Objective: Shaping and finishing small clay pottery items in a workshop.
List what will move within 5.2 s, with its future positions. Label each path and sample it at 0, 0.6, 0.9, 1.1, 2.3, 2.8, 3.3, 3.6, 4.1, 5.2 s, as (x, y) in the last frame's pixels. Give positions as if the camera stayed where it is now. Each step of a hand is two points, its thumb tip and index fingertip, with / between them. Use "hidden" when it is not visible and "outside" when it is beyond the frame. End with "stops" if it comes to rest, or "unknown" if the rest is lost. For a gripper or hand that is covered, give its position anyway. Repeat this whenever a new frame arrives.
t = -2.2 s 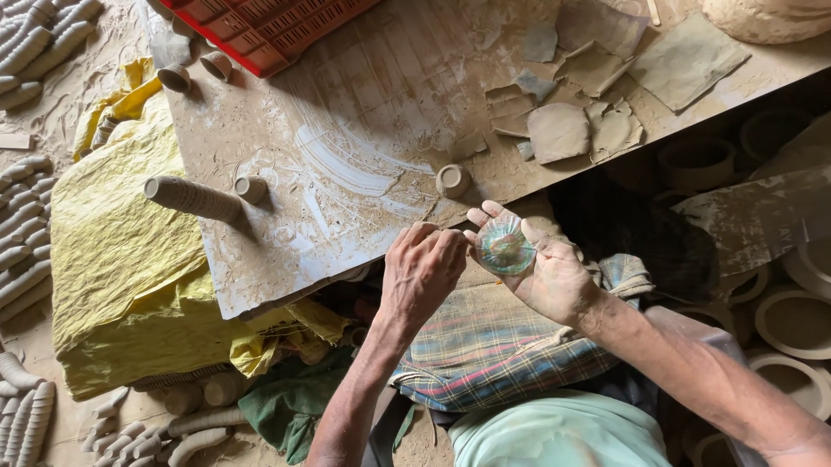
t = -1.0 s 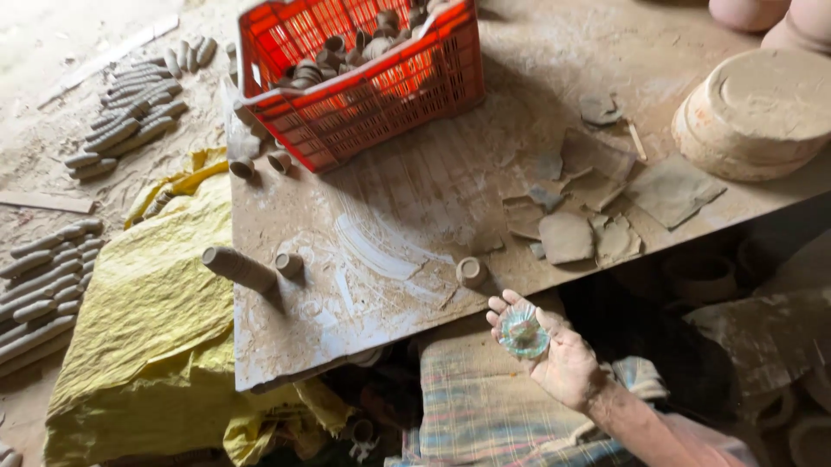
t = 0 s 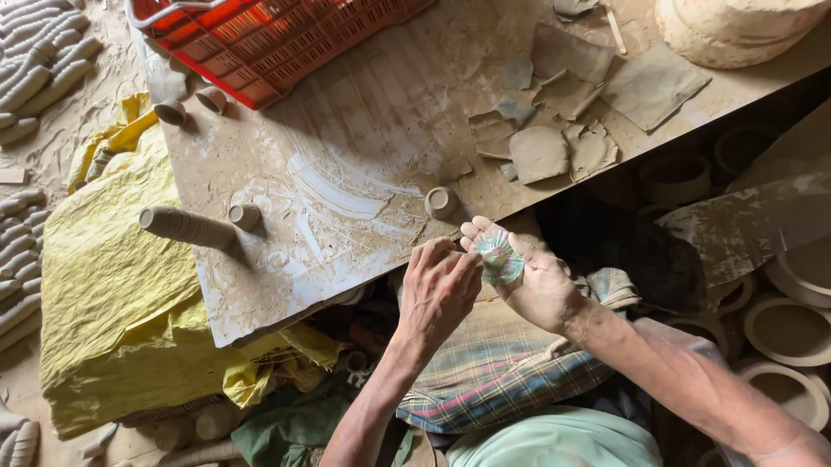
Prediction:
round blue-green plastic piece: (499, 257) (498, 259) (498, 260) (498, 259) (494, 264) (504, 258) (571, 239) (675, 244) (649, 257) (643, 257)
left hand: (479, 270)/(476, 255) (469, 271)/(467, 264) (477, 272)/(474, 257) (469, 272)/(467, 262) (464, 266)/(458, 260) (503, 295)/(511, 276) (445, 326)/(440, 298) (463, 293)/(479, 302) (485, 255)/(482, 256) (474, 302)/(471, 306)
right hand: (516, 232)/(478, 221) (516, 233)/(480, 222) (517, 233)/(478, 223) (518, 233)/(479, 221) (516, 233)/(477, 224) (477, 244)/(438, 243) (584, 222)/(559, 213) (688, 220)/(670, 213) (669, 237)/(645, 230) (660, 235)/(637, 228)

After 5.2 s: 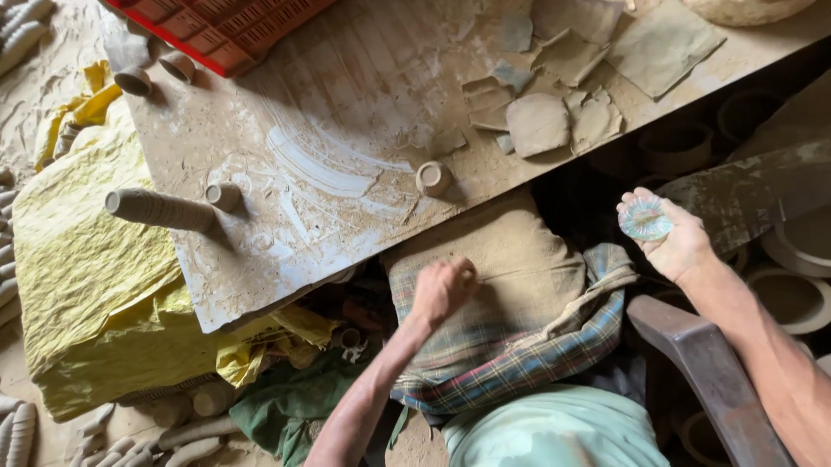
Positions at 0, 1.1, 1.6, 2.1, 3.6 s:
round blue-green plastic piece: (644, 219) (622, 214) (487, 266) (375, 310) hidden
left hand: (469, 271)/(466, 275) (364, 290)/(358, 293) (361, 316)/(341, 292) (359, 316)/(357, 295) unknown
right hand: (664, 196)/(640, 189) (629, 186)/(612, 181) (430, 253)/(420, 254) (382, 287)/(376, 277) (501, 293)/(489, 275)

